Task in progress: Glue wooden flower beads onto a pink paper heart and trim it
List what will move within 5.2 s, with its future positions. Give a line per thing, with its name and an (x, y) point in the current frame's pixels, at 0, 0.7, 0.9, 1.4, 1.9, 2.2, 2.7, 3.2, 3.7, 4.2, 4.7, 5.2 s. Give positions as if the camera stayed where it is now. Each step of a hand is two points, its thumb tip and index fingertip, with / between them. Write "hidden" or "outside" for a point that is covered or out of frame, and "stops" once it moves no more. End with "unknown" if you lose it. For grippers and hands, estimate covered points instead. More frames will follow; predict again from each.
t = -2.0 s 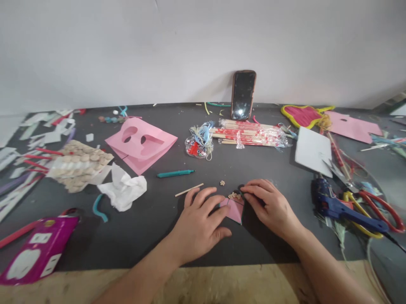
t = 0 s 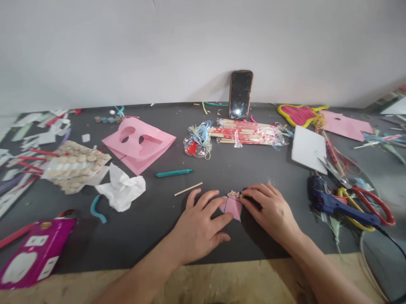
white crumpled tissue: (122, 189) (122, 189) (122, 189) (122, 189) (122, 189) (122, 189) (127, 184) (224, 210) (250, 173) (307, 234) (231, 258) (144, 285)
pink paper heart: (232, 208) (233, 206) (232, 204) (225, 191) stops
left hand: (230, 234)/(232, 217) (231, 234)/(232, 216) (233, 233)/(233, 213) (231, 218)/(227, 200) (201, 236)/(206, 212) (173, 247)/(175, 221) (125, 211)/(124, 195) (212, 246)/(223, 225) (190, 246)/(196, 226) (162, 258)/(163, 234) (64, 294)/(56, 261) (180, 193)/(181, 189)
right hand: (244, 197)/(242, 195) (264, 202)/(257, 196) (273, 213)/(265, 207) (279, 230)/(270, 220) (262, 207)/(260, 184) outside/(202, 268) (250, 229)/(239, 212) (246, 211)/(232, 194) (258, 196)/(245, 185) (308, 268)/(286, 234) (135, 290)/(110, 283) outside

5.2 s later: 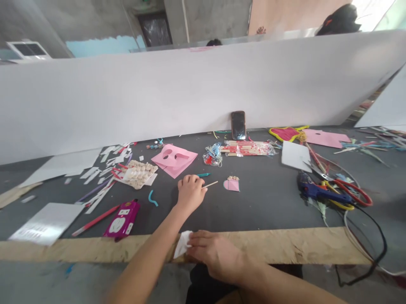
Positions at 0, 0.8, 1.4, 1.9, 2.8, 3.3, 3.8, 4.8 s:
white crumpled tissue: (183, 244) (272, 199) (247, 189) (246, 189) (249, 175) (279, 192) (185, 196) (185, 196)
short wooden stick: (210, 185) hidden hidden hidden (215, 167) stops
left hand: (203, 187)/(203, 185) (226, 176)/(228, 176) (228, 176)/(229, 177) (228, 177)/(229, 178) (208, 188)/(215, 187) (194, 217)/(199, 210) (156, 232)/(151, 216) (179, 203)/(179, 186)
right hand: (198, 258)/(184, 255) (262, 195)/(261, 196) (239, 179)/(237, 178) (238, 178)/(236, 179) (255, 187)/(247, 179) (288, 215)/(268, 198) (198, 210)/(184, 205) (185, 211)/(175, 211)

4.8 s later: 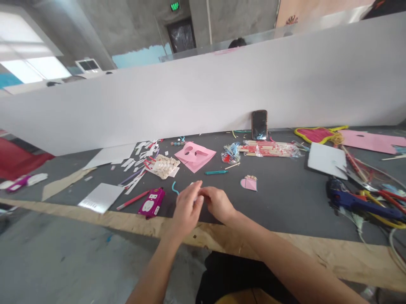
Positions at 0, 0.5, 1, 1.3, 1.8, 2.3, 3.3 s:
short wooden stick: (232, 165) (232, 165) hidden hidden hidden (233, 167) (228, 185)
scissors with red and yellow handles: (371, 191) (371, 191) (371, 191) (371, 191) (371, 191) (371, 191) (376, 197)
left hand: (199, 195)/(199, 180) (205, 191)/(206, 183) (242, 174)/(244, 174) (244, 175)/(245, 179) (243, 174)/(244, 178) (226, 165)/(228, 162) (235, 186)/(230, 185)
right hand: (203, 203)/(194, 202) (305, 199)/(301, 212) unknown

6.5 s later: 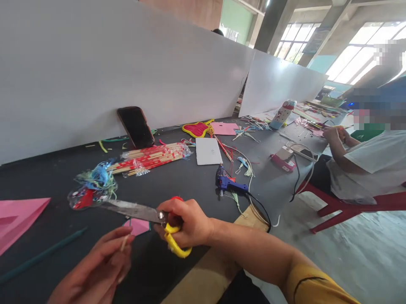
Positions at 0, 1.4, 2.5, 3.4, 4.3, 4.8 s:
short wooden stick: (124, 242) hidden (102, 253) (103, 252) (110, 239) (113, 241)
scissors with red and yellow handles: (160, 218) (157, 227) (182, 197) (176, 211) stops
left hand: (130, 248)/(131, 241) (145, 241)/(156, 243) (100, 232)/(108, 235) (111, 232)/(111, 228) (117, 234)/(120, 235) (114, 234)/(126, 225)
right hand: (159, 233)/(156, 215) (153, 239)/(148, 228) (173, 206)/(170, 189) (171, 216)/(163, 204) (170, 219)/(163, 206) (173, 217)/(163, 204)

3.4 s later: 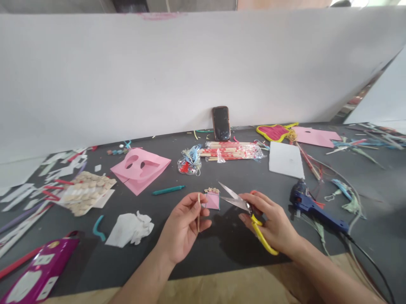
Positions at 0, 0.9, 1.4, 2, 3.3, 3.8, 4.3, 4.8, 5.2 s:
short wooden stick: (199, 212) (204, 206) (205, 208) (206, 217) (206, 209) hidden hidden hidden hidden
scissors with red and yellow handles: (249, 210) (248, 210) (248, 209) (247, 204) (242, 213) (238, 218) (237, 220) stops
left hand: (205, 201)/(203, 198) (209, 205)/(208, 206) (207, 204)/(212, 201) (209, 205)/(211, 200) (210, 206)/(212, 206) (217, 214)/(218, 218) (218, 214)/(219, 221) (217, 215)/(220, 222) (219, 215)/(218, 216)
right hand: (243, 213)/(239, 198) (243, 215)/(238, 200) (244, 214)/(237, 198) (243, 209)/(239, 195) (241, 225)/(236, 202) (235, 231)/(231, 208) (233, 233)/(230, 209) (231, 237)/(228, 213) (231, 234)/(228, 213)

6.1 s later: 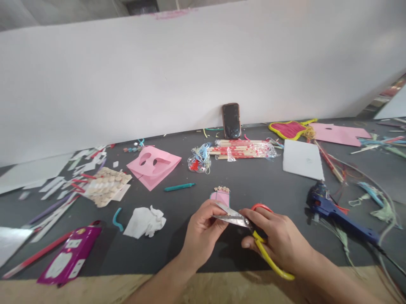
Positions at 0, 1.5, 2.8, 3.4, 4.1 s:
right hand: (241, 241)/(239, 213) (243, 239)/(241, 219) (241, 237)/(241, 216) (239, 244)/(239, 216) (240, 250)/(241, 215)

